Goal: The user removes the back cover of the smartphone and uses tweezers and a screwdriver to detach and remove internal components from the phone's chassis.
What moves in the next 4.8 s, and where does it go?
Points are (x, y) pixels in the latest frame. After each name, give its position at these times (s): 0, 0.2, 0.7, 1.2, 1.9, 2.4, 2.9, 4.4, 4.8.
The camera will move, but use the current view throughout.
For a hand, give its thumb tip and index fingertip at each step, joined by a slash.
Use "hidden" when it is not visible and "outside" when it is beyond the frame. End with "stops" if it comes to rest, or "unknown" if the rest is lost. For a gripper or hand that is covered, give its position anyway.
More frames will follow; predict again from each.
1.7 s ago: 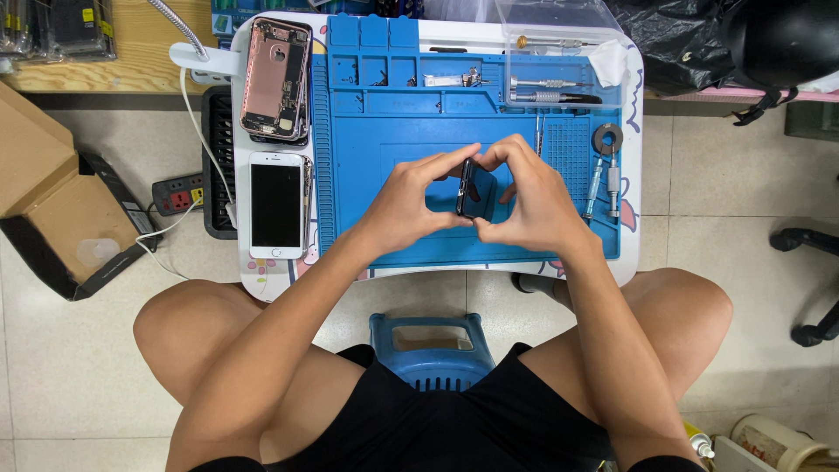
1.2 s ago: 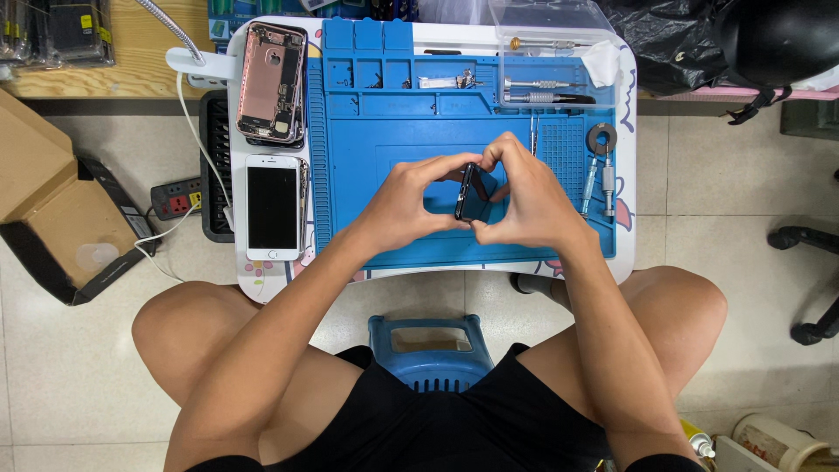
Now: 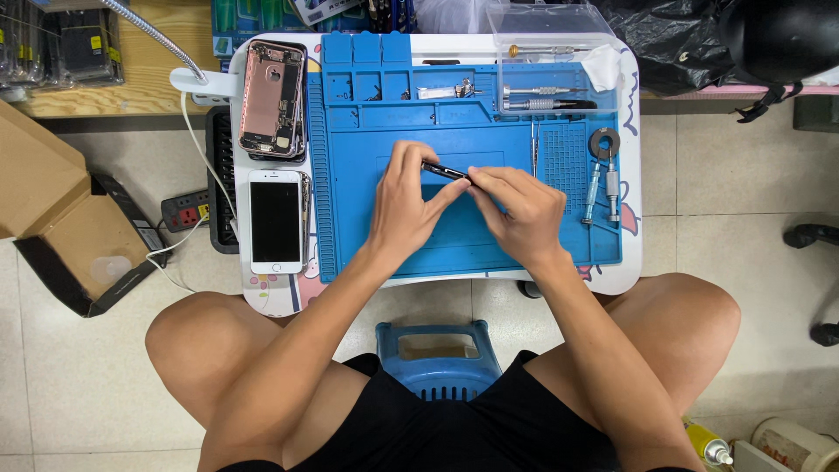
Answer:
black smartphone: (450, 174) (455, 179) (452, 186) (461, 190) (458, 185) (459, 184) (455, 199) (448, 211) (446, 214)
left hand: (467, 181)/(436, 165) (467, 186)/(468, 171) (466, 190)/(457, 185) (459, 191)/(455, 190) (453, 182)/(461, 182) (456, 184)/(461, 176) (454, 208)/(453, 187) (437, 240)/(451, 162) (433, 241)/(453, 162)
right hand: (472, 181)/(464, 176) (472, 181)/(463, 178) (469, 185)/(463, 185) (476, 186)/(467, 187) (465, 185)/(458, 179) (471, 180)/(465, 179) (468, 202)/(467, 196) (456, 244)/(456, 195) (448, 247)/(454, 194)

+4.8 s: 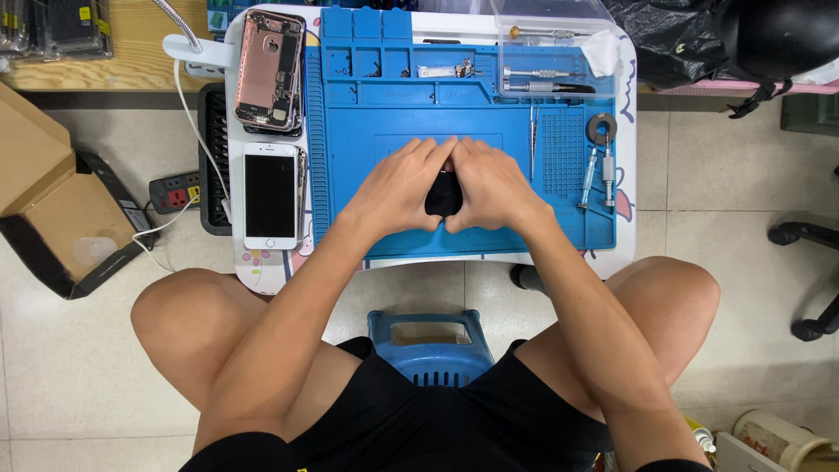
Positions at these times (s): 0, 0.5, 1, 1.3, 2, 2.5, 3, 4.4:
black smartphone: (444, 194) (444, 197) (444, 197) (446, 197) (446, 199) (455, 195) (462, 174) (457, 176)
left hand: (432, 221)/(454, 141) (435, 221)/(454, 153) (430, 225)/(456, 156) (437, 226)/(455, 156) (435, 219)/(436, 185) (449, 213)/(436, 188) (454, 177)/(457, 164) (440, 175)/(439, 177)
right hand: (446, 228)/(453, 174) (453, 226)/(453, 175) (457, 227)/(455, 179) (457, 222)/(457, 175) (458, 226)/(455, 182) (478, 223)/(463, 180) (469, 175)/(458, 164) (472, 183)/(466, 162)

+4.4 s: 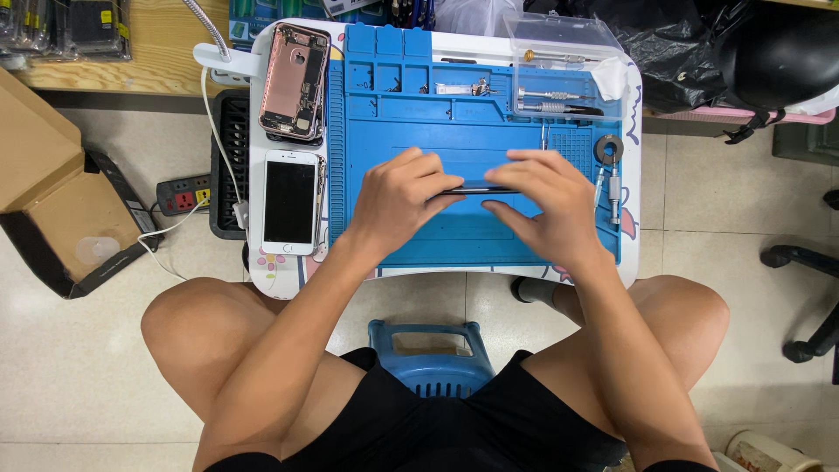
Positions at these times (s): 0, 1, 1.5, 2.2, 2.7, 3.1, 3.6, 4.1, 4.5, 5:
black smartphone: (475, 190) (465, 198) (479, 198) (475, 210) (486, 197) (486, 196) (485, 193) (506, 169) (422, 82) (272, 63)
left hand: (458, 188)/(458, 190) (465, 190)/(464, 194) (476, 199)/(475, 184) (455, 205)/(450, 208) (460, 194)/(453, 193) (475, 198)/(479, 204) (477, 205)/(473, 218) (478, 206)/(459, 150) (407, 124)/(407, 108) (262, 91)/(269, 105)
right hand: (488, 197)/(485, 176) (485, 200)/(480, 186) (494, 199)/(494, 195) (484, 207)/(483, 207) (494, 195)/(500, 186) (492, 192)/(492, 192) (493, 192)/(492, 194) (517, 163)/(510, 170) (510, 157)/(517, 126) (497, 175)/(499, 151)

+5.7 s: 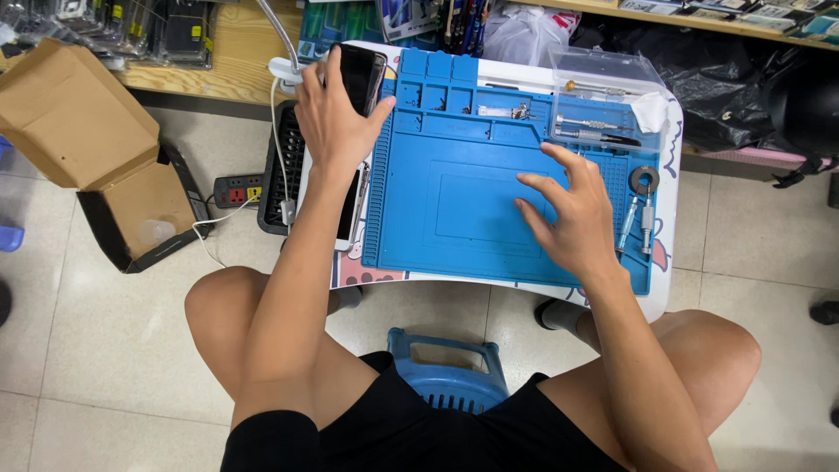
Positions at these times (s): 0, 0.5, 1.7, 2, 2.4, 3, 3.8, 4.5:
white smartphone: (349, 205) (349, 205) (349, 205) (336, 199) (329, 184) (470, 209) (494, 195) (501, 196)
left hand: (391, 98)/(335, 50) (378, 83)/(347, 48) (366, 150)/(299, 98) (367, 205)/(313, 164) (366, 183)/(310, 153) (490, 214)/(458, 166) (360, 217)/(331, 165) (367, 224)/(336, 165)
right hand: (518, 199)/(520, 176) (522, 210)/(522, 191) (521, 214)/(513, 204) (515, 218)/(507, 206) (511, 219)/(504, 208) (477, 233)/(472, 227) (504, 217)/(496, 206) (508, 214)/(505, 197)

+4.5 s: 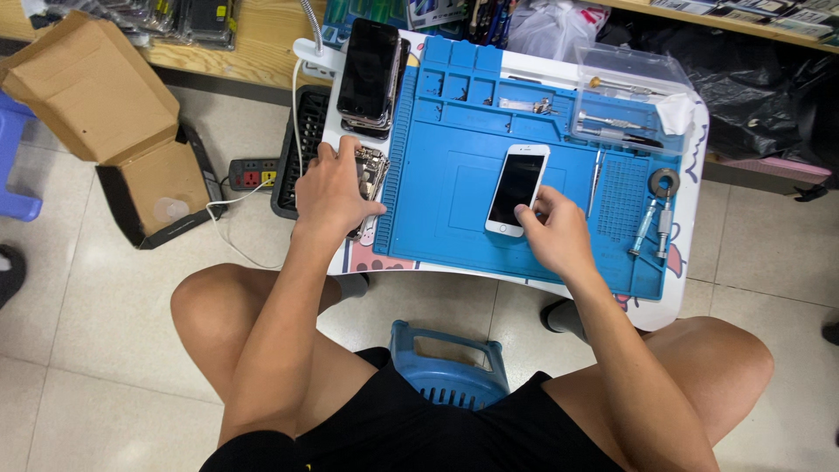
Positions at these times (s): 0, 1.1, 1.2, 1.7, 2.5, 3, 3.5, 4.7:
curved metal tweezers: (594, 182) (594, 182) (594, 182) (601, 168) (606, 175) (559, 209) (556, 219) (568, 236)
left hand: (381, 212)/(353, 151) (513, 200)/(523, 196) (513, 198)/(524, 194) (511, 191)/(537, 184) (534, 204)/(507, 188) (525, 220)/(525, 196) (534, 219)/(523, 195) (544, 232)/(527, 195)
right hand: (523, 210)/(521, 193) (602, 171)/(608, 164) (601, 168)/(616, 161) (596, 179)/(605, 170) (598, 183)/(596, 179) (549, 204)/(528, 199) (541, 214)/(523, 200) (545, 225)/(529, 215)

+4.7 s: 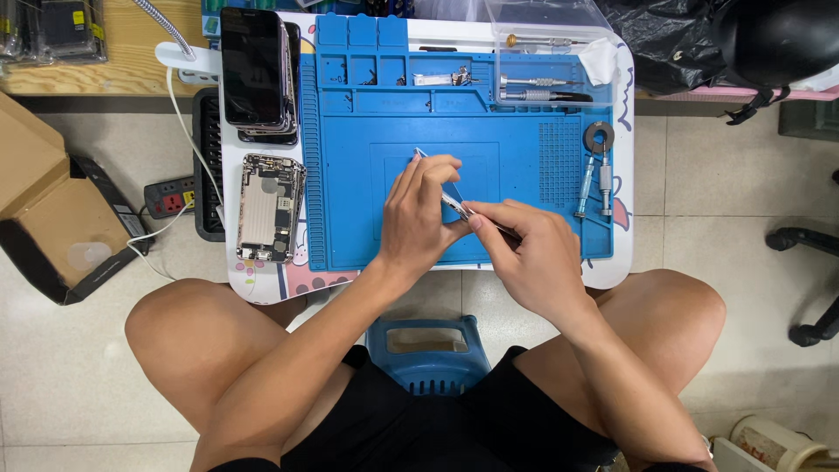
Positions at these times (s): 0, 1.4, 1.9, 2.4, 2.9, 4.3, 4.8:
black smartphone: (252, 67) (252, 67) (252, 67) (252, 67) (252, 67) (230, 56) (435, 173)
white smartphone: (446, 195) (440, 188) (447, 202) (442, 207) (434, 209) (443, 221) (443, 221)
curved metal tweezers: (501, 228) (492, 223) (512, 186) (508, 194) stops
small black SIM tray: hidden hidden hidden hidden hidden (530, 130) (475, 192)
left hand: (484, 215)/(457, 182) (478, 199)/(452, 148) (457, 230)/(471, 218) (459, 252)/(466, 226) (448, 261)/(462, 232) (266, 86)/(193, 25) (458, 214)/(440, 146)
right hand: (478, 216)/(460, 208) (476, 207)/(455, 189) (501, 179)/(505, 174) (537, 136)/(558, 120) (547, 127)/(560, 113) (540, 137)/(532, 129) (479, 193)/(477, 183)

